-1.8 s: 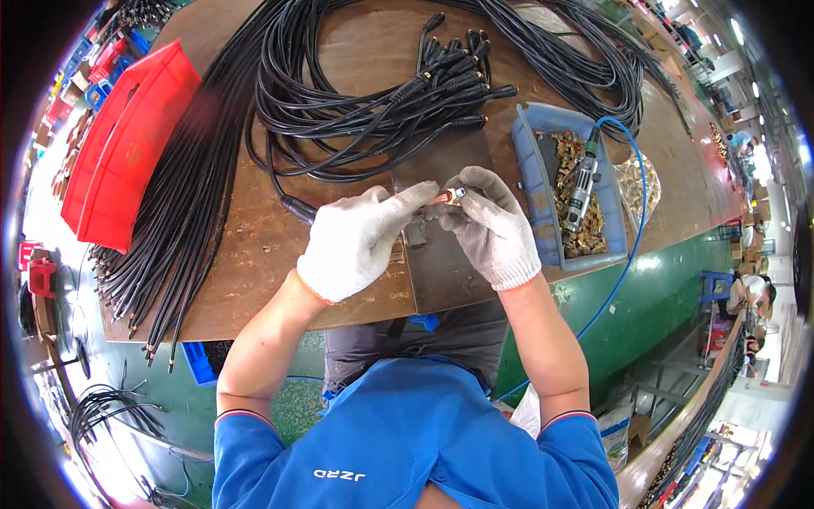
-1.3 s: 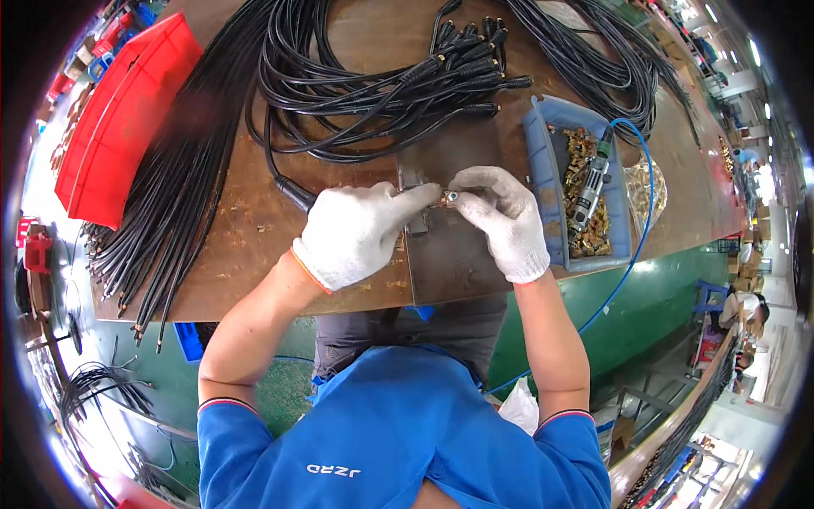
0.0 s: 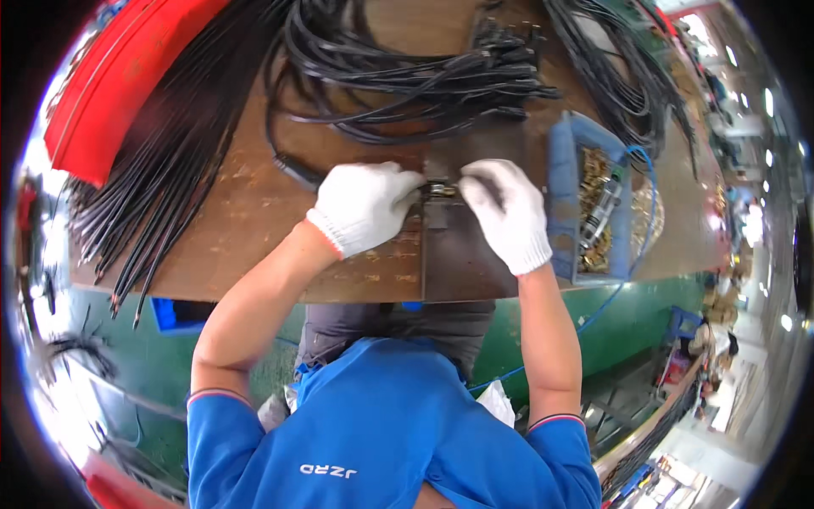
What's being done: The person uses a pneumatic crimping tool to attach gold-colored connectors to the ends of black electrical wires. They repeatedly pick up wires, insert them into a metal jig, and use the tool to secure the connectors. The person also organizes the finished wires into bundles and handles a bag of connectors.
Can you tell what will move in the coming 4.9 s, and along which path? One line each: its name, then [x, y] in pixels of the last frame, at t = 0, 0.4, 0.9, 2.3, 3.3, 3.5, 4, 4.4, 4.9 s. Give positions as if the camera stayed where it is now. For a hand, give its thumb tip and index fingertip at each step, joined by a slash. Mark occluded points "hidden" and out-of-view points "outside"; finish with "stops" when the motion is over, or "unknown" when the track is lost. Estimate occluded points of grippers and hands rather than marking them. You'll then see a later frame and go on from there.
black cable with rubber sleeve: [290, 165] [290, 164] [288, 165] [289, 164] [295, 158] [296, 171] [310, 173] [317, 174] [324, 175]
pneumatic tool with blue hose: [600, 210] [607, 187] [650, 206] [526, 147] [611, 185] [598, 178] [616, 184] stops
left hand: [412, 193]/[418, 181] [411, 188]/[416, 175] [409, 189]/[414, 176] [408, 190]/[412, 179] [415, 185]/[405, 182] [417, 194]/[406, 190] [431, 192]/[440, 165] [419, 213]/[441, 182] [319, 187]/[338, 155]
right hand: [481, 181]/[487, 169] [591, 193]/[619, 184] [697, 193]/[684, 176] [451, 151]/[464, 134] [604, 166]/[609, 164] [593, 179]/[602, 178] [468, 167]/[461, 166] [477, 171]/[471, 184] [458, 173]/[446, 176]

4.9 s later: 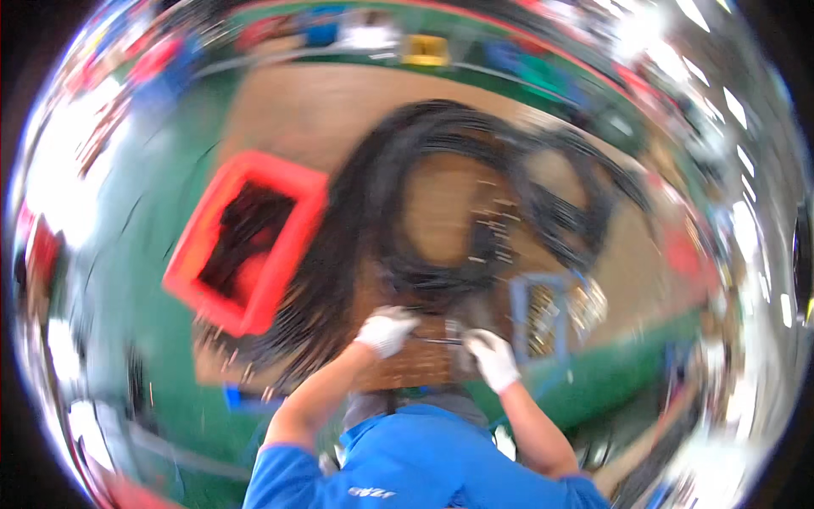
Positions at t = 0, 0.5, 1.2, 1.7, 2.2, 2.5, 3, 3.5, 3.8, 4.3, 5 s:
black cable with rubber sleeve: [413, 336] [442, 337] [442, 334] [438, 332] [447, 338] [449, 340] [460, 335] [455, 328] [452, 323] [453, 291] [449, 308]
left hand: [406, 337]/[413, 321] [442, 346]/[445, 331] [448, 349]/[448, 329] [442, 345]/[439, 326] [451, 353]/[452, 328] [452, 352]/[454, 331] [449, 344]/[458, 327] [454, 339]/[459, 324] [441, 310]/[448, 320] [474, 282]/[470, 297] [467, 303]/[465, 304]
right hand: [469, 340]/[465, 337] [473, 340]/[469, 332] [465, 344]/[465, 338] [463, 349]/[468, 341] [466, 347]/[470, 342] [470, 346]/[472, 343] [476, 338]/[477, 335] [463, 331]/[461, 331] [468, 316]/[459, 319] [486, 274]/[471, 273] [465, 302]/[457, 293]

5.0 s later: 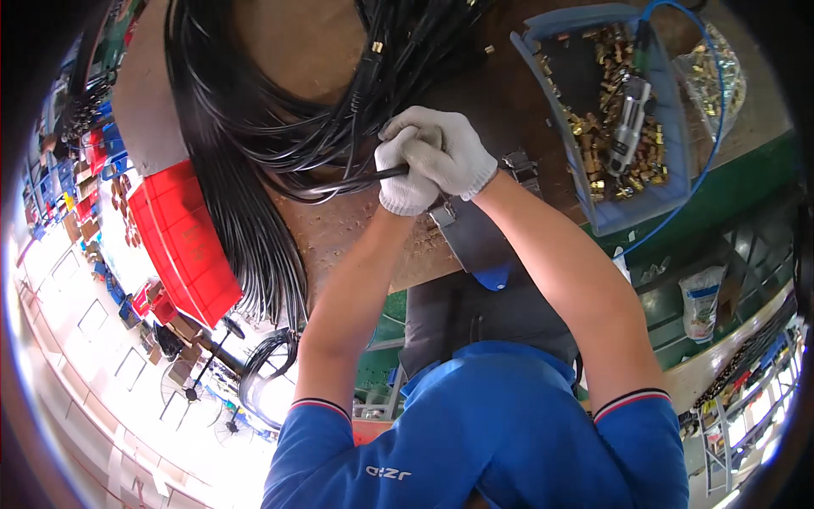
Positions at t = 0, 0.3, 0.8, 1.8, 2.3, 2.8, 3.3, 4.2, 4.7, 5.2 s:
black cable with rubber sleeve: [388, 173] [390, 190] [360, 263] [471, 25] hidden hidden hidden hidden hidden hidden
gold connector: hidden [432, 173] [378, 270] hidden hidden hidden hidden hidden hidden hidden
pneumatic tool with blue hose: [630, 117] [630, 117] [630, 117] [630, 117] [630, 117] hidden hidden [594, 72] [716, 128] [571, 51]
bundle of black cables with connectors: [261, 108] [261, 108] [261, 108] [261, 108] [261, 108] [235, 77] [79, 75] hidden hidden hidden
left hand: [432, 137]/[435, 137] [329, 174]/[384, 167] [324, 211]/[366, 207] [333, 210]/[359, 206] [279, 106]/[256, 123] [243, 101]/[253, 105] unknown
right hand: [409, 151]/[393, 135] [448, 176]/[453, 131] [366, 295]/[348, 259] [456, 45]/[468, 27] [310, 45]/[318, 24] [226, 49]/[235, 67] [71, 88]/[107, 81] [584, 105]/[600, 79] [719, 110]/[709, 85] [571, 53]/[590, 40]

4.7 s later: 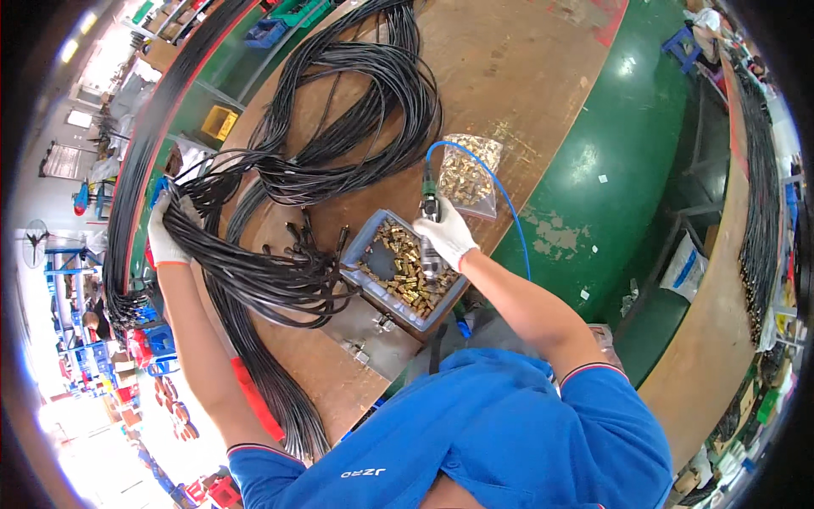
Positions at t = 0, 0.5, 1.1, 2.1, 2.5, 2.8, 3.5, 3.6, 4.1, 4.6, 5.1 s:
pneumatic tool with blue hose: [430, 232] [373, 251] [391, 259] stops
bundle of black cables with connectors: [201, 242] [197, 259] [212, 257] [328, 263] [340, 275] [336, 268] [325, 248] [313, 248] [298, 229] [297, 227] [220, 193]
white plastic bag with red print: [603, 346] [603, 346] [541, 410] [528, 439] [519, 426] [531, 406] stops
left hand: [165, 195]/[175, 197] [163, 209]/[177, 204] [167, 216]/[180, 207] [289, 157]/[297, 153] [338, 143]/[344, 142] [331, 137]/[337, 138] [293, 200]/[300, 207] [286, 199]/[292, 209] [303, 200]/[314, 199] [294, 207]/[302, 211] [219, 161]/[223, 169]
right hand: [415, 227]/[426, 206] [373, 253]/[385, 233] [570, 384]/[574, 379] [554, 448]/[557, 444] [555, 438]/[556, 435] [585, 381]/[586, 378] [655, 327]/[653, 327] [653, 328]/[651, 328] [649, 293]/[646, 293] [643, 273]/[641, 270] [588, 159]/[583, 159]

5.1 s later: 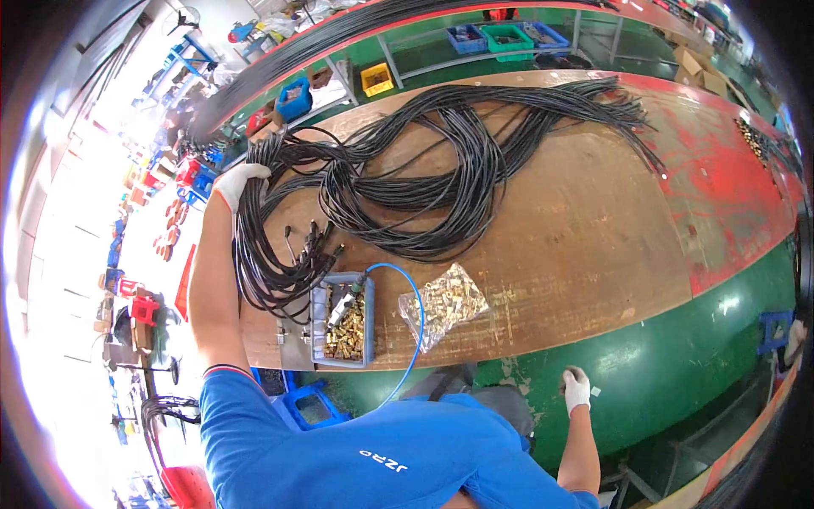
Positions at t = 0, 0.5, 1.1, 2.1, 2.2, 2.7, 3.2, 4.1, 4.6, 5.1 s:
bundle of black cables with connectors: [254, 191] [293, 68] [620, 154] [753, 177] [739, 189] [757, 176] hidden hidden [789, 177] [784, 189]
left hand: [265, 171]/[266, 177] [324, 25]/[321, 34] [639, 178]/[619, 157] [680, 165]/[699, 180] [682, 152]/[702, 159] [704, 89]/[706, 93] unknown
right hand: [565, 374]/[564, 370] [584, 321]/[582, 318] [640, 143]/[610, 132] [771, 198]/[747, 183] [770, 212]/[747, 198] [796, 227]/[781, 205] [789, 211]/[781, 188] [787, 262]/[784, 263] [793, 217]/[789, 217] [777, 182]/[773, 190]

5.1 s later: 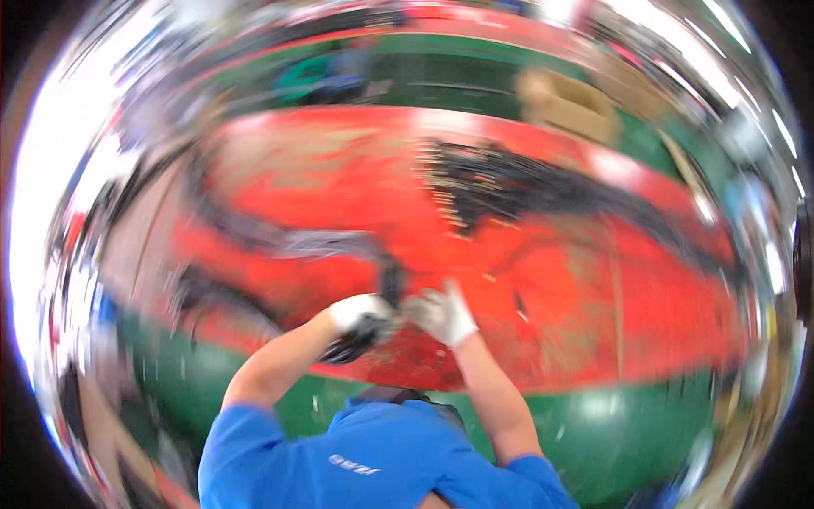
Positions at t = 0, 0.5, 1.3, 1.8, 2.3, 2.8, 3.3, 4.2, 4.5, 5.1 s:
bundle of black cables with connectors: [375, 299] [389, 287] [414, 292] [411, 303] [506, 268] [613, 298] [638, 305] [659, 284] [706, 297] [679, 328]
left hand: [393, 314]/[392, 320] [408, 350]/[420, 332] [358, 243]/[378, 251] [358, 234]/[380, 237] [504, 256]/[508, 256] [616, 367]/[617, 345] [594, 281]/[614, 283] [692, 215]/[688, 208] [707, 308]/[701, 305] [679, 355]/[675, 359]
right hand: [449, 280]/[423, 293] [378, 227]/[346, 259] [458, 367]/[440, 336] [448, 377]/[432, 335] [515, 210]/[481, 236] [610, 238]/[576, 251] [650, 269]/[629, 257] [629, 357]/[623, 321] [700, 290]/[685, 282] [685, 317]/[678, 298]

